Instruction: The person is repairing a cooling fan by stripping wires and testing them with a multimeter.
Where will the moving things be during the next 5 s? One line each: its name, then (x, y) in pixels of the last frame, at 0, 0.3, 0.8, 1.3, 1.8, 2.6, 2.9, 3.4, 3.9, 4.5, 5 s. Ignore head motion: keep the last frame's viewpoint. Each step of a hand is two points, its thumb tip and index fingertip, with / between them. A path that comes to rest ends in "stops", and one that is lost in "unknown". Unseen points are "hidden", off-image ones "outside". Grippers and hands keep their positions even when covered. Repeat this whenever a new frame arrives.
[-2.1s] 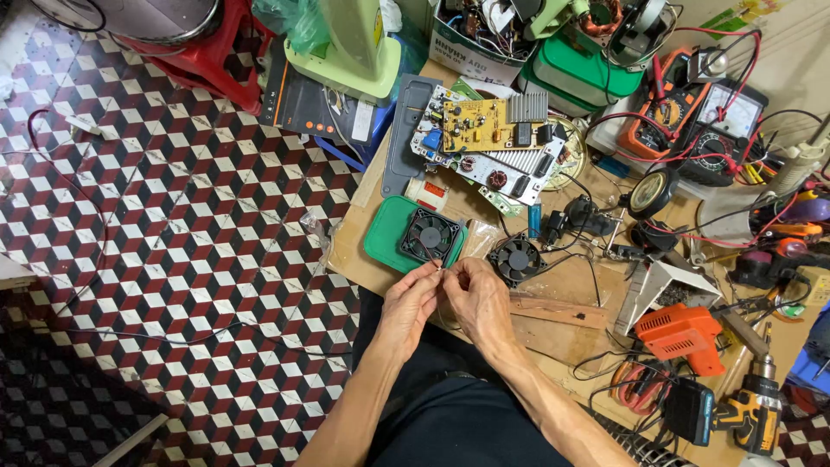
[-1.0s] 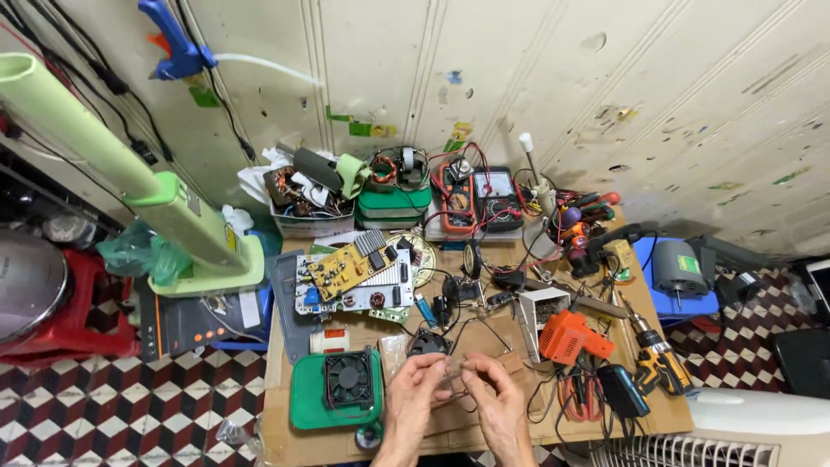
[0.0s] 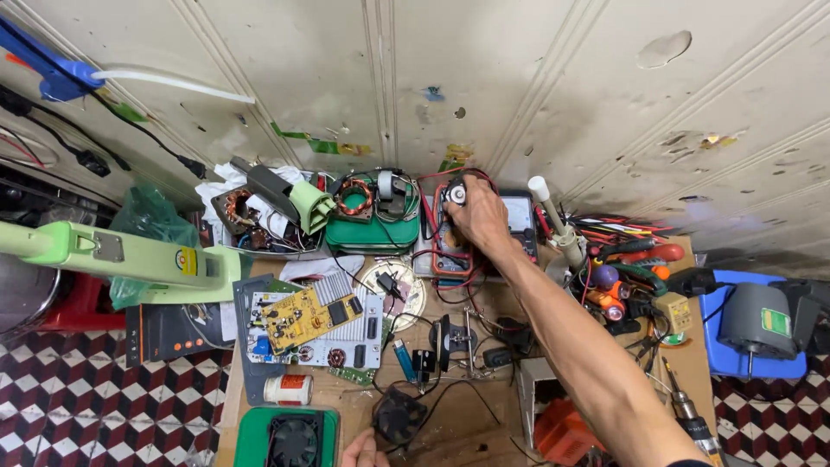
small square metal component with round top: (458, 195) (495, 240) (472, 434) (471, 411) stops
thin fan lead wires: (390, 436) (376, 448) (386, 445) (386, 449) (395, 447) (382, 425) (385, 419) (389, 419) (394, 410) (395, 415) (393, 419)
left hand: (371, 439)/(374, 428) (351, 424)/(349, 410) (345, 423)/(357, 396) (360, 422)/(370, 406) (373, 408)/(383, 396) (365, 376)/(377, 368) (367, 371)/(379, 365) (373, 371)/(383, 366) (380, 363)/(390, 357) (381, 367)/(390, 363) (379, 373)/(388, 369)
right hand: (447, 204)/(466, 188) (478, 245)/(505, 227) (466, 444)/(488, 416) (479, 433)/(507, 401) (459, 428)/(475, 397) (471, 231)/(468, 224) (463, 238)/(467, 235) (447, 237)/(453, 240) (443, 219)/(438, 236) (493, 263)/(492, 268) (451, 238)/(452, 231)

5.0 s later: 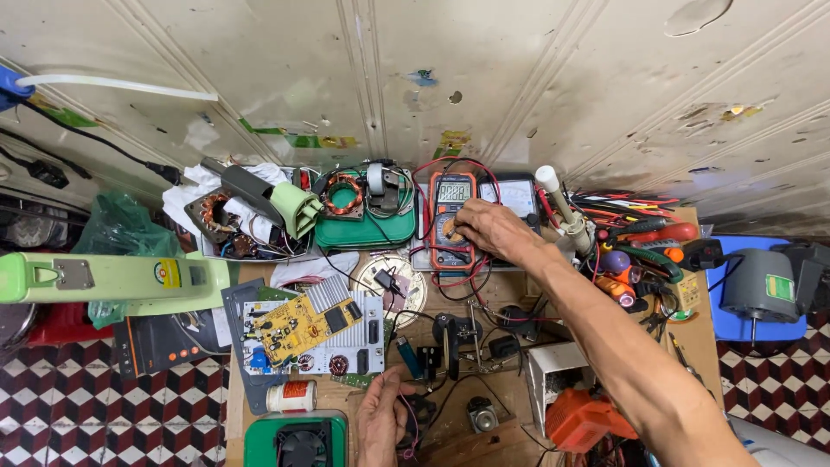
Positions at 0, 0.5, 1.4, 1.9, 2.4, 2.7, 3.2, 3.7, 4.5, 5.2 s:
red and black multimeter probes: (421, 215) (421, 215) (421, 215) (421, 215) (421, 215) (422, 221) (423, 232) (424, 331) (450, 376) (453, 423)
thin fan lead wires: (411, 422) (410, 426) (424, 425) (424, 422) (421, 426) (420, 428) (423, 431) (416, 444) (406, 463) (409, 466)
left hand: (394, 376)/(402, 370) (391, 385)/(398, 376) (399, 387)/(410, 383) (403, 387)/(409, 382) (402, 384)/(413, 381) (403, 383)/(413, 385) (415, 373)/(407, 348) (417, 382)/(423, 376) (405, 449)/(395, 394) (399, 447)/(405, 429)
right hand: (460, 233)/(460, 225) (460, 234)/(459, 226) (513, 272)/(505, 277) (518, 250)/(512, 253) (498, 224)/(492, 238) (556, 207)/(531, 210) (406, 337)/(400, 310) (465, 212)/(416, 221) outside (447, 464)/(440, 457)

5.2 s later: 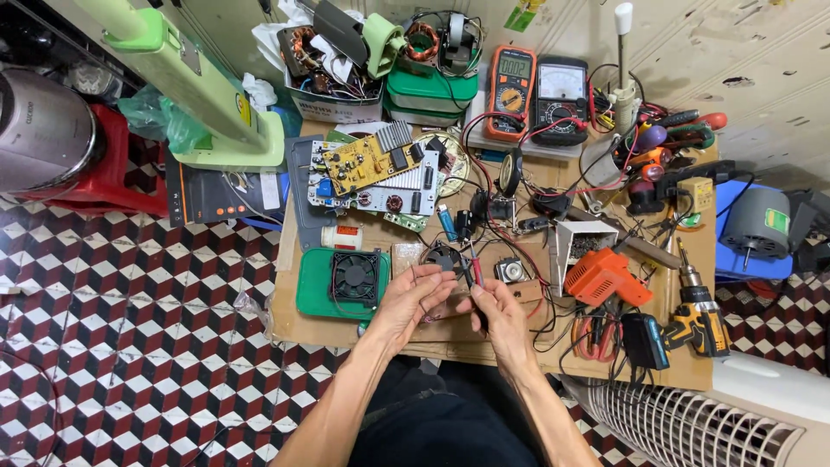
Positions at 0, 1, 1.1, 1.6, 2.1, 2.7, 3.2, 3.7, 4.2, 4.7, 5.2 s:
red and black multimeter probes: (475, 280) (471, 310) (471, 310) (474, 307) (493, 299) (475, 295) (474, 296) (469, 289) (457, 291) (455, 292) (480, 289)
thin fan lead wires: (441, 296) (440, 291) (441, 291) (443, 293) (455, 286) (457, 277) (457, 277) (461, 272) (452, 275) (454, 276) (475, 272)
left hand: (435, 276)/(439, 269) (441, 279)/(445, 274) (442, 278)/(446, 274) (449, 276)/(448, 274) (458, 274)/(460, 273) (464, 280)/(461, 277) (462, 283)/(459, 281) (462, 279)/(463, 270) (455, 284)/(458, 274) (451, 288)/(455, 278) (478, 270)/(476, 269)
right hand: (477, 288)/(469, 288) (479, 301)/(467, 317) (478, 302)/(466, 318) (468, 316)/(471, 297) (512, 309)/(512, 289) (475, 279)/(464, 269) (474, 280)/(460, 271) (476, 274)/(461, 268) (471, 276)/(456, 272) (471, 277)/(458, 272) (495, 294)/(505, 273)

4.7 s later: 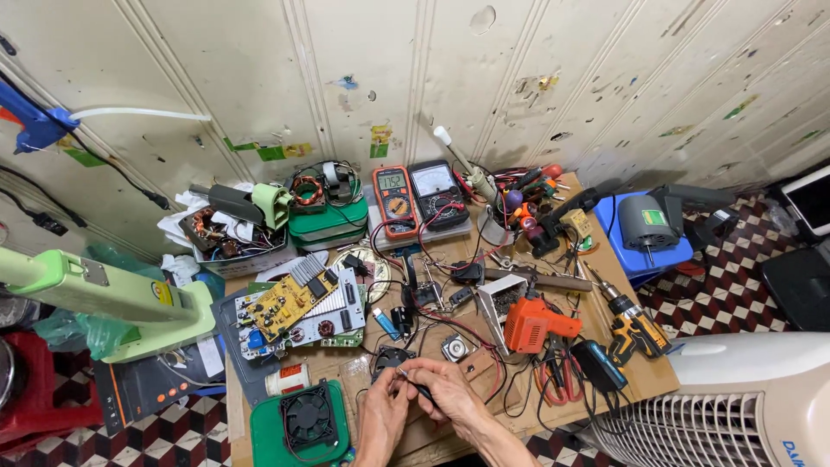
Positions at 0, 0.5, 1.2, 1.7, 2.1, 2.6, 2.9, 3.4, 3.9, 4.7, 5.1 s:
red and black multimeter probes: (420, 388) (442, 375) (496, 90) (378, 169) stops
green-handled knife: hidden hidden hidden (547, 182) (561, 166) (511, 356) (476, 396) (450, 410) (450, 410) (453, 415) (451, 417)
thin fan lead wires: (401, 376) (421, 364) (429, 356) (421, 350) (439, 354) (430, 345) (426, 366) (414, 378) stops
left hand: (404, 388)/(405, 378) (423, 362)/(423, 360) (422, 352)/(425, 350) (423, 362)/(416, 353) (442, 363)/(434, 355) (426, 359)/(427, 344) (418, 368)/(415, 358) (412, 374)/(411, 368) (414, 376)/(416, 373) stops
right hand: (413, 372)/(402, 371) (441, 379)/(446, 355) (533, 65)/(509, 71) (535, 185)/(540, 181) (579, 163)/(582, 156) (508, 335)/(480, 325) (462, 376)/(451, 354) (430, 397)/(417, 365) (430, 397)/(419, 367) (435, 395)/(426, 360) (431, 395)/(419, 370)

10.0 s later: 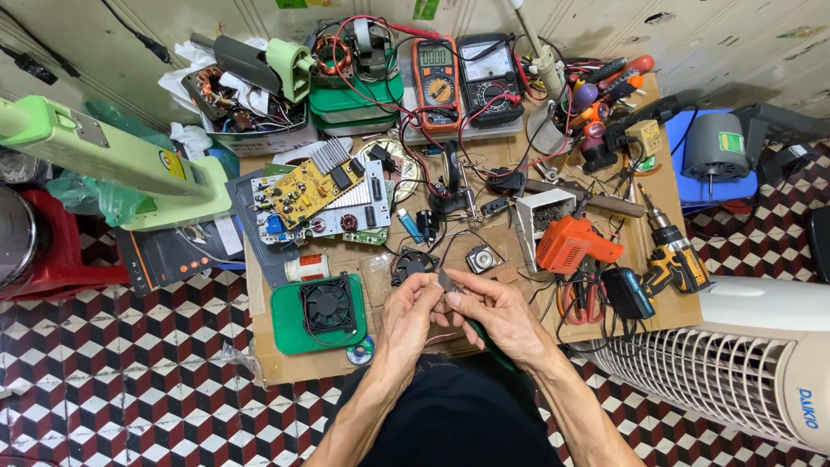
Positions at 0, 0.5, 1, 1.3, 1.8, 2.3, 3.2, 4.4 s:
green-handled knife: (472, 322) (471, 321) (470, 321) (472, 322) (470, 321) (470, 320) (512, 310) (475, 322)
right hand: (455, 298)/(440, 277) (453, 296)/(439, 276) (452, 298)/(438, 273) (452, 297)/(440, 272) (452, 296)/(438, 274) (451, 294)/(439, 276) (488, 274)/(482, 239) (456, 298)/(443, 272)

